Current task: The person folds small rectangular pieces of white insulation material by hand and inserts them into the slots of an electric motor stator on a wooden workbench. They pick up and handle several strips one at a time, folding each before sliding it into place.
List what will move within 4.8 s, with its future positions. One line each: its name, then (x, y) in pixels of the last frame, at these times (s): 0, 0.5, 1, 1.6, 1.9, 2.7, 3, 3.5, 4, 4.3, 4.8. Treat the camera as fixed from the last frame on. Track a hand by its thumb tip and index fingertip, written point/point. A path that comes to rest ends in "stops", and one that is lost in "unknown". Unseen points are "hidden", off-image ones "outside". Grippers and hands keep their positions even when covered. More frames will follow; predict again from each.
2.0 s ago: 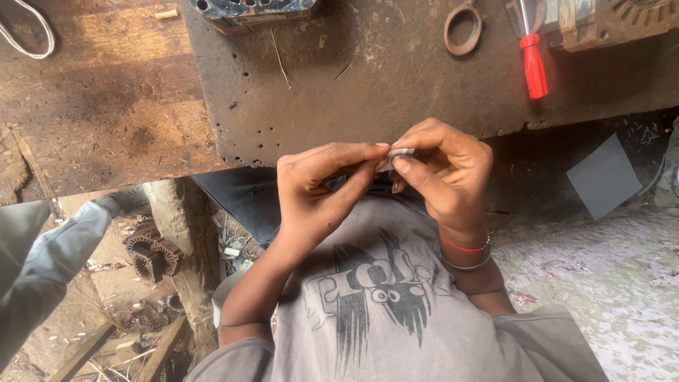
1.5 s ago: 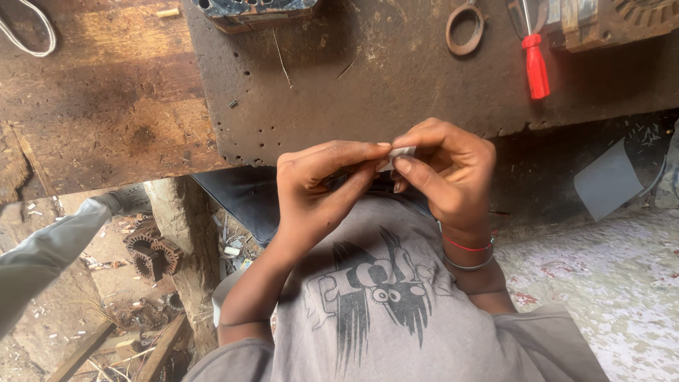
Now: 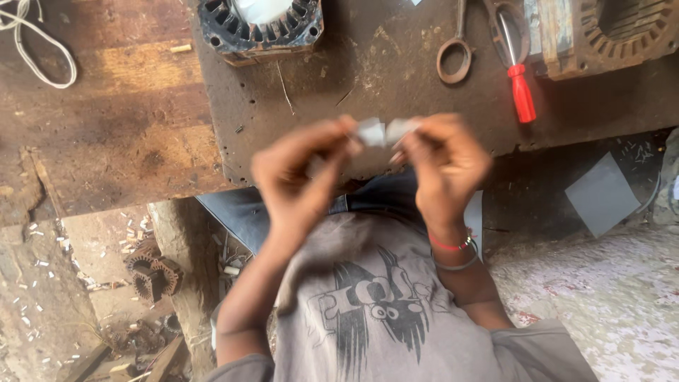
folded white insulation strip: (401, 129) (428, 106) (442, 103) (441, 114) (387, 161) (395, 164) (393, 180) (396, 179) (393, 156) (425, 113) (428, 112)
small white insulation piece: hidden hidden hidden (367, 164) (374, 159) (383, 171) (380, 185) (383, 180) (381, 158) (312, 52) hidden
right hand: (413, 134)/(414, 128) (434, 110)/(439, 104) (447, 113)/(452, 106) (448, 119)/(457, 113) (397, 165)/(400, 158) (392, 168)/(392, 158) (393, 176)/(397, 174) (409, 172)/(389, 171) (387, 168)/(387, 154) (427, 118)/(428, 111) (429, 115)/(433, 109)

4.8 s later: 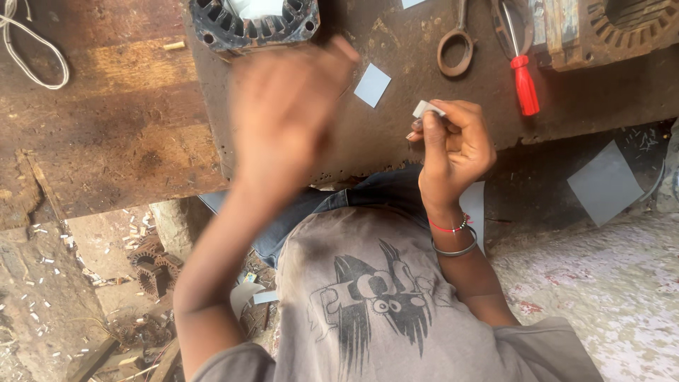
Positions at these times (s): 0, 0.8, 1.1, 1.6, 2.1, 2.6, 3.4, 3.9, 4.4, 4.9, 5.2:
folded white insulation strip: (429, 109) (400, 158) (400, 162) (401, 162) (403, 175) (405, 176) (423, 101) (422, 101) (430, 101) (396, 151) (395, 152)
small white insulation piece: (371, 85) (389, 165) (388, 170) (390, 171) (389, 181) (391, 175) (323, 62) hidden hidden hidden hidden
small white insulation piece: hidden hidden hidden hidden hidden hidden hidden hidden (379, 77) (385, 147) (383, 156)
left hand: (311, 92)/(335, 47) (372, 175)/(377, 154) (370, 175)/(378, 158) (374, 178)/(378, 160) (376, 187)/(381, 166) (374, 181)/(373, 166) (295, 83)/(301, 84) (293, 42)/(305, 23) (384, 139)/(383, 90) (364, 157)/(368, 139) (370, 166)/(375, 148)
right hand: (430, 112)/(433, 106) (396, 165)/(406, 152) (400, 170)/(402, 157) (398, 167)/(402, 155) (402, 173)/(406, 167) (416, 174)/(397, 167) (425, 109)/(428, 99) (427, 107)/(431, 100) (436, 108)/(440, 100) (399, 154)/(401, 150) (393, 159)/(397, 139)

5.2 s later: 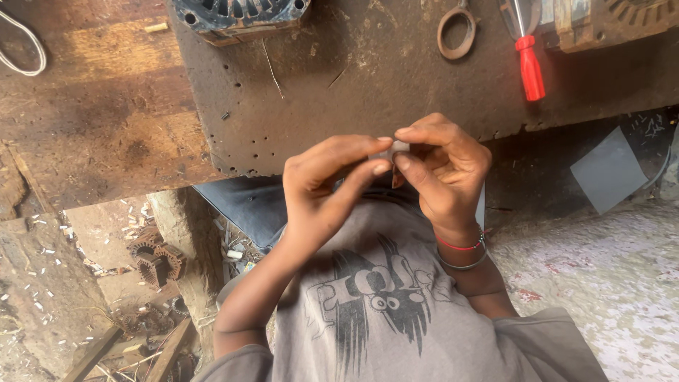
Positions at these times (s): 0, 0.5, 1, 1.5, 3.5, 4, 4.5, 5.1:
folded white insulation strip: (402, 146) (398, 149) (402, 148) (399, 156) (426, 88) (432, 98) (393, 152) (393, 155)
small white insulation piece: hidden hidden hidden hidden hidden (383, 73) (372, 157) (381, 161)
left hand: (376, 161)/(381, 143) (377, 163)/(377, 141) (369, 163)/(376, 143) (368, 164)/(373, 137) (299, 25)/outside (386, 133)/(389, 92) (350, 160)/(355, 140) (364, 170)/(365, 152)
right hand: (400, 153)/(404, 132) (397, 156)/(401, 138) (396, 158)/(399, 133) (394, 158)/(401, 152) (430, 98)/(437, 89) (438, 106)/(444, 98) (407, 152)/(410, 149) (388, 159)/(390, 145)

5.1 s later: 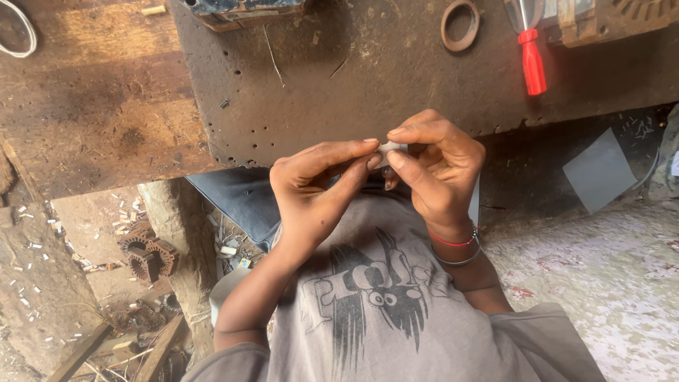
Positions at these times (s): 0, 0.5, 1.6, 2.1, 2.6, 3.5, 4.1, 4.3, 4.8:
folded white insulation strip: (398, 146) (400, 164) (396, 112) (411, 92) (431, 93) (399, 135) (400, 145) (403, 147) (399, 162)
small white insulation piece: (386, 152) (382, 171) (363, 109) hidden hidden hidden hidden hidden hidden
small white insulation piece: hidden hidden hidden hidden hidden (386, 142) (387, 153) (387, 156) (385, 166)
left hand: (368, 161)/(369, 142) (368, 178)/(373, 154) (333, 118)/(334, 111) unknown
right hand: (393, 150)/(395, 136) (397, 161)/(401, 158) (408, 114)/(409, 106) (420, 94)/(422, 87) (439, 101)/(444, 92) (395, 146)/(405, 127) (400, 151)/(405, 139) (399, 152)/(399, 144) (398, 162)/(401, 158)

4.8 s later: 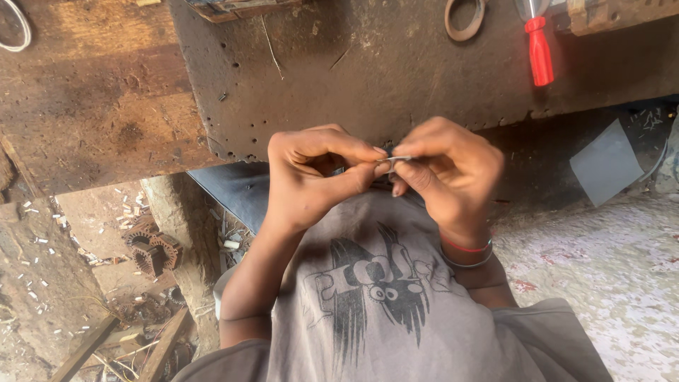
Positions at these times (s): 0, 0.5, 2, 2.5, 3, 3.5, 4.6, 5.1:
folded white insulation strip: (402, 158) (395, 144) (411, 74) (411, 72) (419, 72) (453, 85) (391, 135) (393, 144)
small white insulation piece: (388, 162) (382, 150) hidden hidden hidden hidden hidden hidden
small white insulation piece: hidden hidden hidden hidden hidden outside (374, 142) (378, 153)
right hand: (401, 158)/(405, 154) (396, 147)/(391, 151) (418, 79)/(422, 71) (419, 79)/(423, 70) (429, 79)/(433, 70) (461, 90)/(469, 82) (391, 146)/(394, 124) (390, 150)/(392, 127)

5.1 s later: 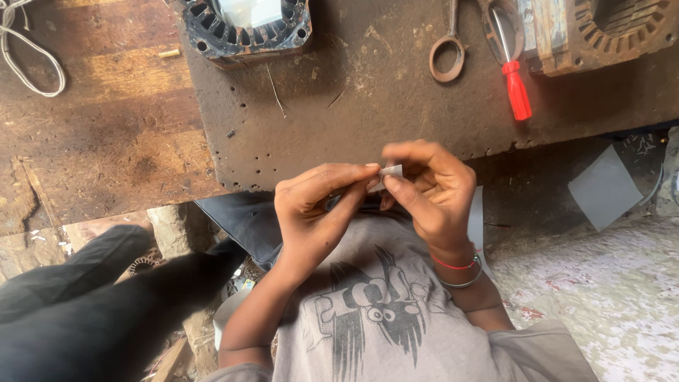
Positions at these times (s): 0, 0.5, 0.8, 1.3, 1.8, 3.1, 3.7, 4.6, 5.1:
folded white insulation strip: (395, 171) (388, 182) (390, 179) (381, 159) (407, 109) (334, 124) (280, 129) (263, 87) (277, 102)
small white insulation piece: (381, 179) (375, 187) (375, 180) (367, 160) hidden hidden hidden hidden hidden
rusty brown motor stator: (610, 23) (610, 23) (610, 23) (610, 23) (610, 23) (597, 19) (312, 10) (245, 14) (245, 14)
left hand: (365, 182)/(370, 165) (360, 189)/(362, 177) (358, 183)/(354, 168) (353, 171)/(349, 146) (211, 17)/(233, 5) (316, 119)/(317, 110) (264, 128)/(257, 122) (245, 79)/(246, 77) (262, 89)/(265, 90)
right hand: (392, 176)/(393, 156) (385, 180)/(389, 178) (404, 174)/(380, 177) (373, 173)/(371, 157) (410, 113)/(413, 107) (546, 54)/(579, 25) (344, 65)/(335, 29) (423, 67)/(477, 20) (540, 73)/(571, 49)

